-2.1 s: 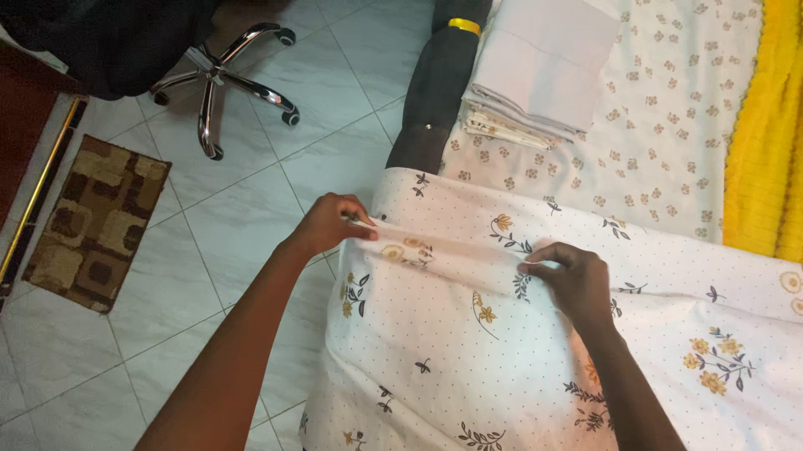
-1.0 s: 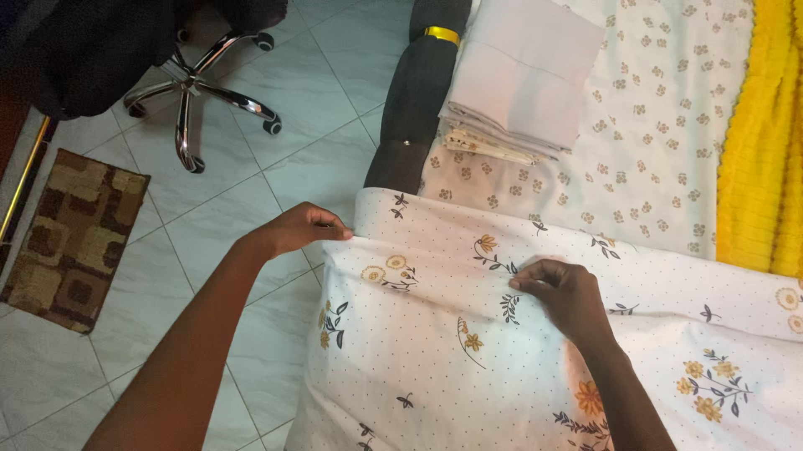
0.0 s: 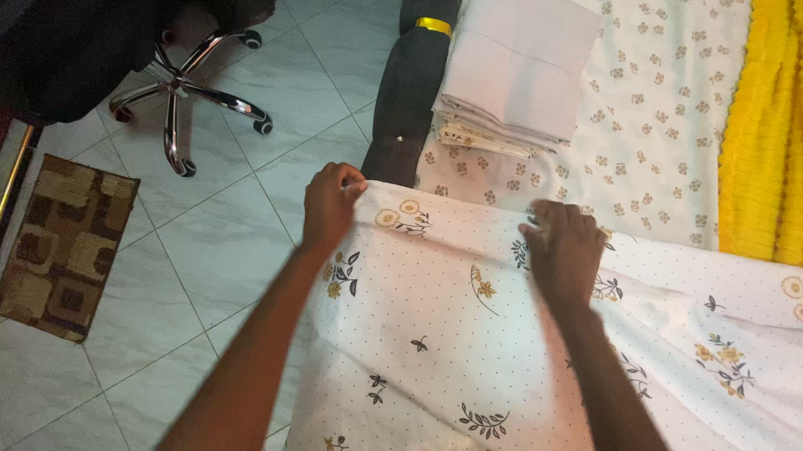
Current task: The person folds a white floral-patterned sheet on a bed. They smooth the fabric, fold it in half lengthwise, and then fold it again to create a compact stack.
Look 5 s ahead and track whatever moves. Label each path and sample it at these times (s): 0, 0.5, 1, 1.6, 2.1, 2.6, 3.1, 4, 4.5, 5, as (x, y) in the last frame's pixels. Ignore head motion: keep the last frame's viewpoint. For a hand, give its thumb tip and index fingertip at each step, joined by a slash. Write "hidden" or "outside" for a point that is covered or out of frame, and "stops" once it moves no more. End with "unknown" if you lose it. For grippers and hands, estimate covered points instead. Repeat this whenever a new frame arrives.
white floral-patterned sheet: (540, 338) (563, 336) (594, 343) (630, 328) (622, 329) (616, 333) (597, 327) (605, 332) (589, 319) (587, 312)
left hand: (362, 183)/(357, 175) (428, 323)/(412, 279) outside/(472, 381) outside/(459, 430) (388, 358)/(402, 333) (389, 346)/(395, 344) (356, 337)/(356, 335) (327, 393)/(326, 394) (291, 370)/(310, 393) (335, 355)/(333, 357)
right hand: (521, 230)/(535, 209) (550, 347)/(579, 307) outside/(579, 403) (591, 395)/(588, 366) (491, 393)/(488, 367) (456, 378)/(463, 367) (422, 405)/(418, 385) (391, 433)/(394, 423) (321, 441)/(329, 417) (323, 425)/(323, 419)

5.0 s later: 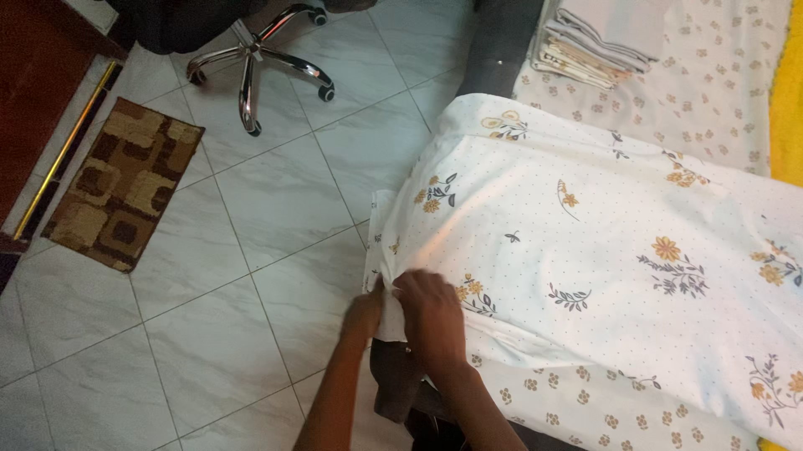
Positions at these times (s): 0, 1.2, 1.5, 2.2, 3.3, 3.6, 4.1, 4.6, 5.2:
white floral-patterned sheet: (609, 266) (641, 286) (649, 294) (644, 295) (669, 312) (669, 312) (675, 332) (676, 331) (653, 300)
left hand: (376, 291)/(372, 296) (372, 333)/(380, 339) (464, 358)/(477, 361) (419, 302)/(428, 299) (533, 222)/(526, 192) (692, 229)/(715, 198) (673, 221)/(647, 229) (671, 196)/(656, 194) (665, 189)/(651, 184)
right hand: (396, 292)/(395, 288) (462, 342)/(494, 314) (499, 320)/(504, 314) (510, 331)/(519, 327) (650, 293)/(644, 287) outside outside outside outside

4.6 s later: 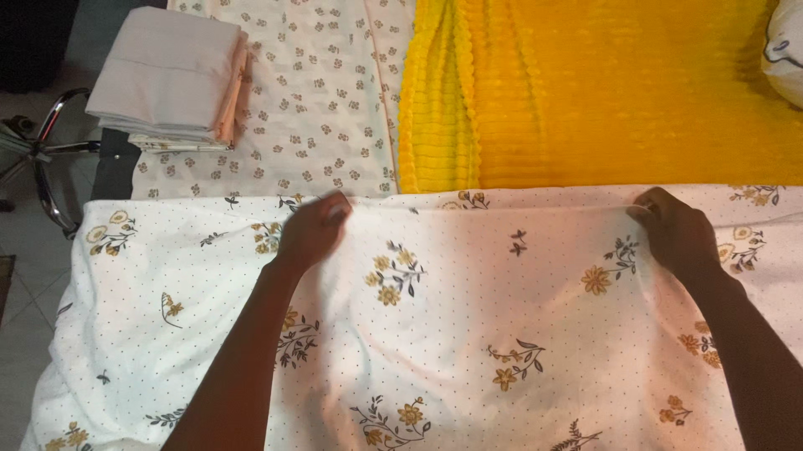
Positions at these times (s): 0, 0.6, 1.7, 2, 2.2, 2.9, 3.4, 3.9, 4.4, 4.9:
white floral-patterned sheet: (427, 332) (415, 305) (432, 326) stops
left hand: (347, 211)/(346, 211) (339, 206)/(334, 204) (408, 226)/(402, 187) (409, 227)/(391, 188) (476, 294)/(462, 252) (444, 316)/(441, 276) (450, 317)/(448, 274) (455, 329)/(456, 284) (633, 324)/(610, 290) (778, 341)/(772, 294)
right hand: (628, 208)/(635, 208) (624, 220)/(629, 222) (593, 250)/(617, 211) (648, 243)/(695, 214) (514, 296)/(540, 258) (596, 327)/(619, 293) (605, 324)/(628, 291) (611, 339)/(641, 303) (764, 332)/(802, 298) outside

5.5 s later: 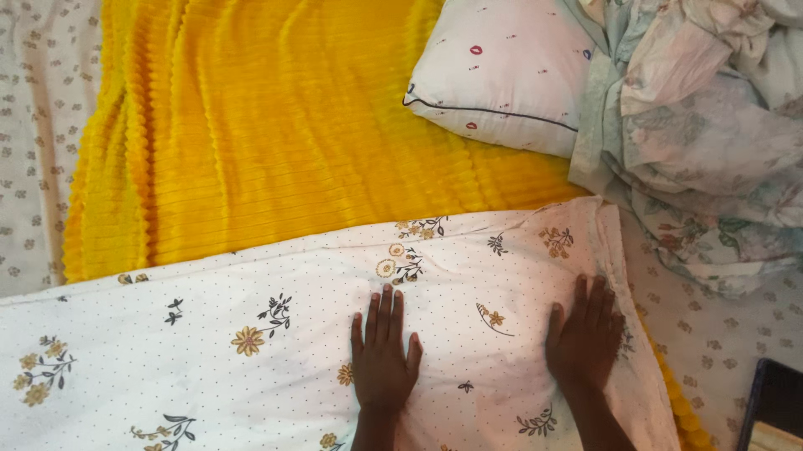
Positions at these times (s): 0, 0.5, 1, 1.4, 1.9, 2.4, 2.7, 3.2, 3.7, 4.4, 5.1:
white floral-patterned sheet: (351, 351) (351, 351) (396, 320) (410, 310) (398, 312) (395, 323) (388, 324) (376, 327) (341, 327) (334, 339) (324, 330)
left hand: (411, 333)/(395, 292) (419, 323)/(402, 286) (552, 290)/(517, 255) (630, 323)/(579, 279) (634, 328)/(603, 293) (615, 338)/(593, 308) (580, 325)/(565, 302) (409, 255)/(407, 237) (324, 296)/(337, 264) (305, 344)/(310, 324) (384, 290)/(376, 265)
right hand: (557, 306)/(586, 276) (562, 300)/(593, 271) (595, 212)/(602, 210) (589, 209)/(597, 206) (594, 212)/(605, 206) (587, 217)/(597, 209) (584, 221)/(597, 212) (458, 233)/(460, 217) (441, 272)/(430, 258) (458, 320)/(451, 292) (440, 305)/(446, 283)

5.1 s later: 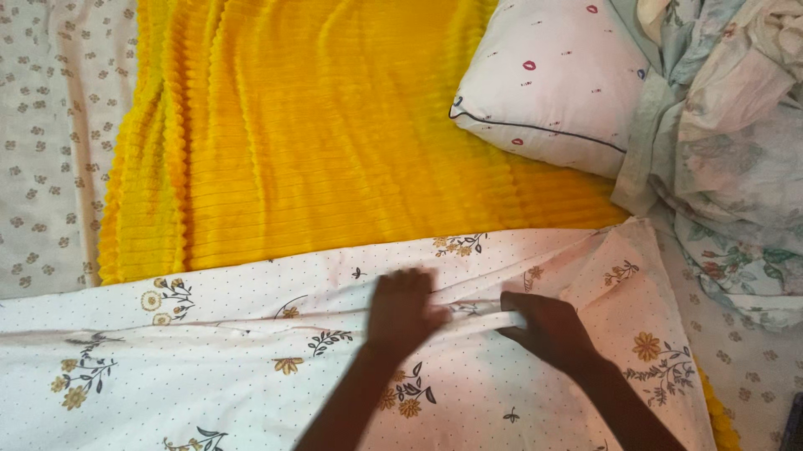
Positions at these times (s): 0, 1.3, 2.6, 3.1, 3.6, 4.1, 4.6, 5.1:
white floral-patterned sheet: (370, 351) (388, 343) (426, 333) (427, 335) (422, 336) (424, 339) (418, 337) (415, 340)
left hand: (435, 312)/(428, 284) (431, 280)/(416, 268) (373, 283)/(363, 250) (389, 282)/(375, 248) (347, 247)/(338, 263) (341, 291)/(343, 287) (360, 295)/(358, 282) (360, 278)/(345, 266)
right hand: (494, 332)/(501, 309) (496, 277)/(504, 259) (626, 233)/(653, 248) (646, 223)/(671, 216) (646, 230)/(668, 229) stops

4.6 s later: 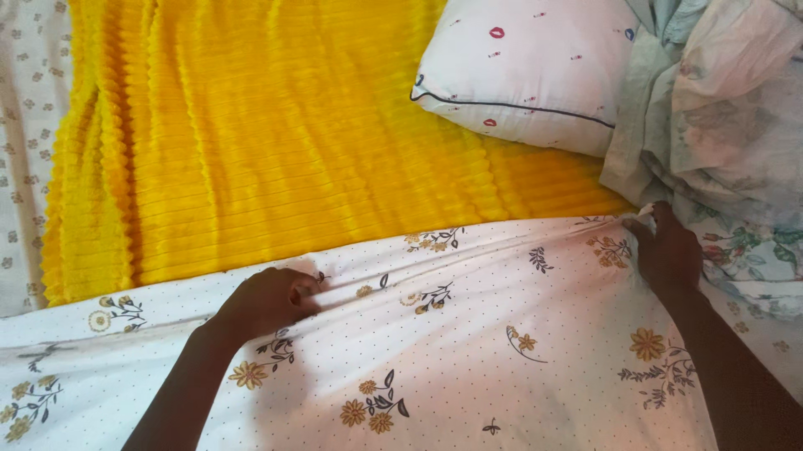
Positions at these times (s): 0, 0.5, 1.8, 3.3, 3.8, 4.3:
white floral-patterned sheet: (389, 345) (387, 347) (380, 348) (378, 367) stops
left hand: (319, 307)/(319, 292) (321, 288)/(307, 274) (264, 273)/(262, 271) (423, 319)/(408, 279) (460, 365)/(453, 321) (395, 366)/(374, 325)
right hand: (626, 220)/(649, 212) (628, 220)/(653, 217) (637, 216)/(657, 223) (490, 307)/(517, 269) (546, 365)/(581, 326) (512, 357)/(556, 328)

